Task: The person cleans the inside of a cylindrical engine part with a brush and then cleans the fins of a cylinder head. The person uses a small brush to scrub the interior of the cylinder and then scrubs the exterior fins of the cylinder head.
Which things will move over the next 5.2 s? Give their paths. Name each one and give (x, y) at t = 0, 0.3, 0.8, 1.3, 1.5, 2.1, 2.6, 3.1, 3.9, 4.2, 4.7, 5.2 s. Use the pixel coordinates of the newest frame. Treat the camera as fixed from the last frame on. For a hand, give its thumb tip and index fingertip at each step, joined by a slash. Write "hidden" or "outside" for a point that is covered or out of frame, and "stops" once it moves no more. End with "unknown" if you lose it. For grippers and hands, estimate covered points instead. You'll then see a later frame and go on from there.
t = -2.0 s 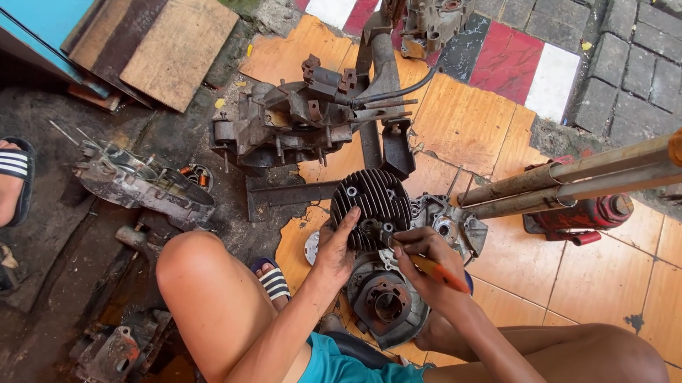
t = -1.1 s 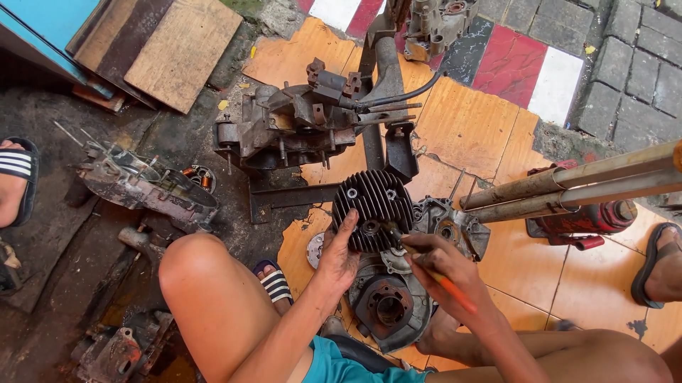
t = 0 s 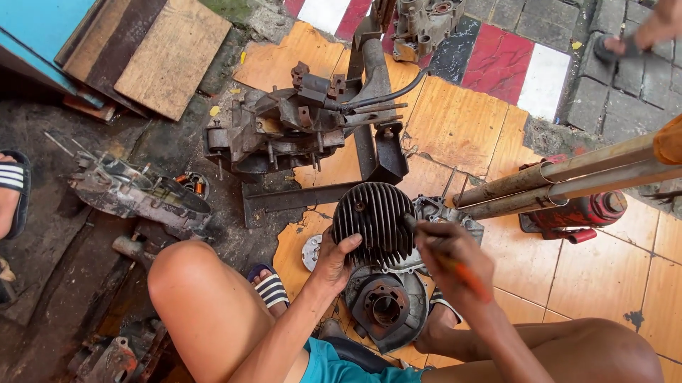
black finned cylinder head: (373, 223) (371, 223) (371, 234) (369, 237) (368, 235) (367, 235) (376, 234) (386, 236) (352, 219) (356, 224) (348, 214) (304, 200)
orange-handled paintbrush: (445, 259) (444, 263) (493, 254) (483, 270) (485, 270) (436, 267) (441, 269) (454, 253) (433, 296) (420, 295) (417, 276) (362, 293)
left hand: (358, 241)/(362, 221) (351, 240)/(355, 218) (336, 235)/(359, 221) (333, 235)/(356, 220) (332, 232)/(352, 220) (328, 238)/(352, 229) (343, 251)/(361, 239) (343, 244)/(356, 231) (321, 230)/(328, 221) (333, 229)/(337, 224) (328, 218)/(332, 213) (279, 204)/(289, 196)
right hand: (419, 240)/(432, 248) (413, 249)/(434, 256) (468, 243)/(499, 247) (453, 254)/(483, 262) (457, 258)/(482, 261) (415, 257)/(411, 234) (389, 276)/(399, 239) (413, 264)/(421, 235) (405, 289)/(417, 292) (388, 289)/(408, 291) (392, 276)/(413, 273) (358, 302)/(355, 293)

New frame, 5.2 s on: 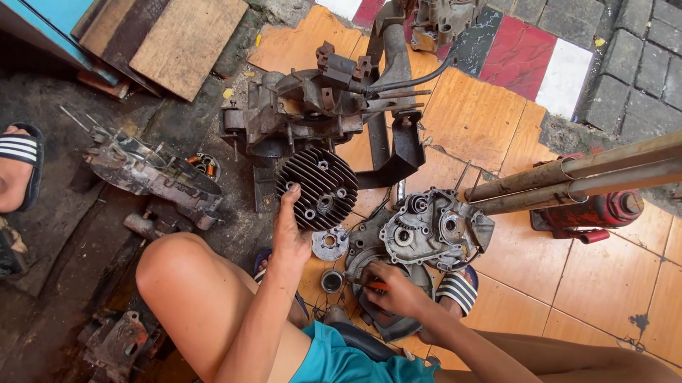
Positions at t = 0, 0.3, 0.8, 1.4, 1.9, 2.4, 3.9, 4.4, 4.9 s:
black finned cylinder head: (318, 188) (319, 190) (322, 191) (328, 193) (334, 195) (339, 193) (365, 207) (360, 206) (359, 206)
orange-handled paintbrush: (373, 285) (350, 289) (346, 283) (338, 282) (358, 276) (446, 242) (416, 267) (423, 272) (423, 285)
left hand: (293, 192)/(302, 184) (293, 195)/(302, 186) (299, 188)/(302, 189) (306, 195)/(314, 191) (315, 194)/(321, 192) (315, 193)/(325, 186) (341, 211)/(347, 203) (333, 203)/(344, 199) (328, 202)/(343, 198)
right hand: (368, 293)/(365, 284) (349, 297)/(344, 283) (340, 288)/(338, 280) (336, 294)/(330, 282) (354, 274)/(351, 272) (459, 248)/(464, 248) (402, 271)/(411, 265) (408, 274)/(417, 268) (407, 286)/(420, 286)

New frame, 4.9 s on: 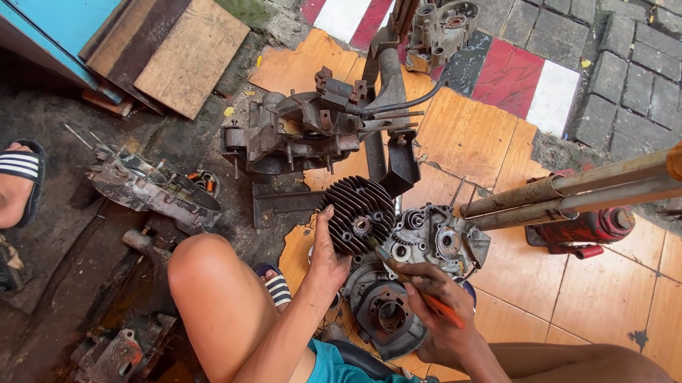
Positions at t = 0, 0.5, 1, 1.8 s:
left hand: (328, 210)/(343, 207) (332, 212)/(344, 208) (329, 210)/(344, 207) (344, 225)/(352, 216)
right hand: (405, 291)/(417, 291) (405, 291)/(416, 290) (410, 290)/(423, 290) (407, 274)/(422, 276)

